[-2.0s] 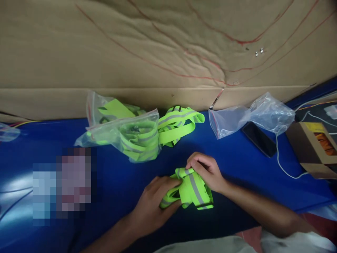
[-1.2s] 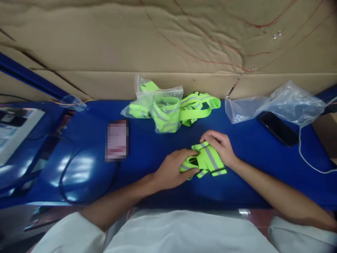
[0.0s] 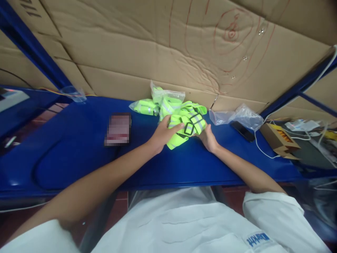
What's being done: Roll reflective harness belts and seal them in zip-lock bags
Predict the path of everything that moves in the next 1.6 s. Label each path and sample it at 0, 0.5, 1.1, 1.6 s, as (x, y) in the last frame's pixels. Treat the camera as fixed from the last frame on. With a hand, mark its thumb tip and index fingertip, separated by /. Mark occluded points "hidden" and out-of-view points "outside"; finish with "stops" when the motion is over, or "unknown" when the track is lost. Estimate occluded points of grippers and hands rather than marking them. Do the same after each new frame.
neon green reflective harness belt: (184, 128) (193, 135) (196, 134) (191, 139)
left hand: (186, 123)/(180, 118) (190, 126)/(186, 125) (190, 140)/(187, 129) (186, 139)/(184, 136)
right hand: (208, 124)/(193, 119) (204, 121)/(205, 121) (206, 117)/(197, 124) (192, 149)/(184, 136)

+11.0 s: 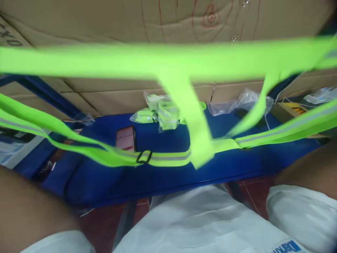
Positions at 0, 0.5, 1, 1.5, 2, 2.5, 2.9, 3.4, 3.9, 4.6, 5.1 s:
neon green reflective harness belt: hidden hidden (196, 130) (198, 134) (196, 135) (196, 135) (194, 134) (194, 132) (188, 111) (196, 105) (190, 101)

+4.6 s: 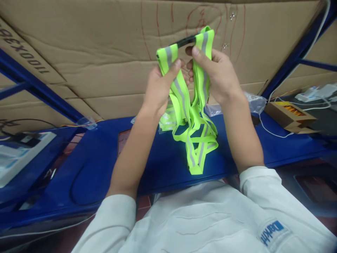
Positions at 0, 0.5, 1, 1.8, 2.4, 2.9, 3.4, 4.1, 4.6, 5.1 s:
neon green reflective harness belt: (192, 104) (187, 101) (184, 105) (188, 104) (184, 118) (187, 109) (186, 106) (184, 109) (192, 94) (192, 101)
left hand: (184, 55)/(189, 61) (187, 62)/(189, 55) (189, 79)/(186, 70) (204, 97)/(200, 91) (196, 100)/(187, 96) (202, 99)/(201, 96) (200, 112)/(201, 105) (201, 105)/(201, 100) (203, 104)/(202, 102) (199, 114)/(200, 102)
right hand: (189, 52)/(190, 61) (188, 57)/(181, 63) (181, 65)/(179, 72) (196, 52)/(200, 72) (177, 96)/(179, 88) (184, 82)/(187, 85) (189, 69)/(191, 84) (185, 77)/(187, 93) (192, 71)/(202, 83) unknown

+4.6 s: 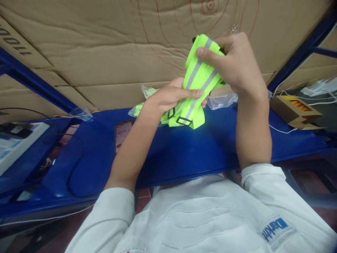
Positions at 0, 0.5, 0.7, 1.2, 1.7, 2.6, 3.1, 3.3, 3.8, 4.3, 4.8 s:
neon green reflective harness belt: (196, 83) (196, 91) (191, 90) (195, 84) (202, 75) (209, 61) (210, 58) (211, 59) (204, 64) (197, 62) (194, 70)
left hand: (208, 95)/(206, 93) (202, 106)/(204, 92) (201, 99)/(202, 88) (203, 102)/(205, 91) (195, 72)/(202, 84) (178, 72)/(163, 71) (182, 82)/(176, 75) (185, 87)/(187, 78) (183, 90)/(176, 60) (206, 95)/(204, 82) (196, 101)/(196, 92)

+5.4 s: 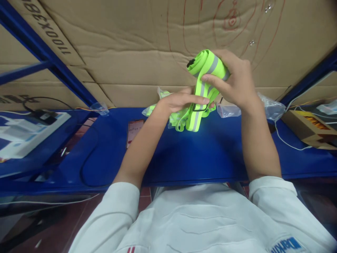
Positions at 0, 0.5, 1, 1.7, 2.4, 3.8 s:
neon green reflective harness belt: (205, 83) (203, 93) (204, 88) (207, 84) (199, 87) (207, 74)
left hand: (211, 104)/(214, 99) (208, 105)/(210, 101) (208, 110)/(210, 99) (202, 112)/(205, 100) (207, 105)/(204, 98) unknown
right hand: (204, 78)/(200, 57) (201, 76)/(204, 77) (203, 77)/(204, 64) (205, 71)/(210, 81) (200, 67)/(201, 82) (209, 56)/(204, 64)

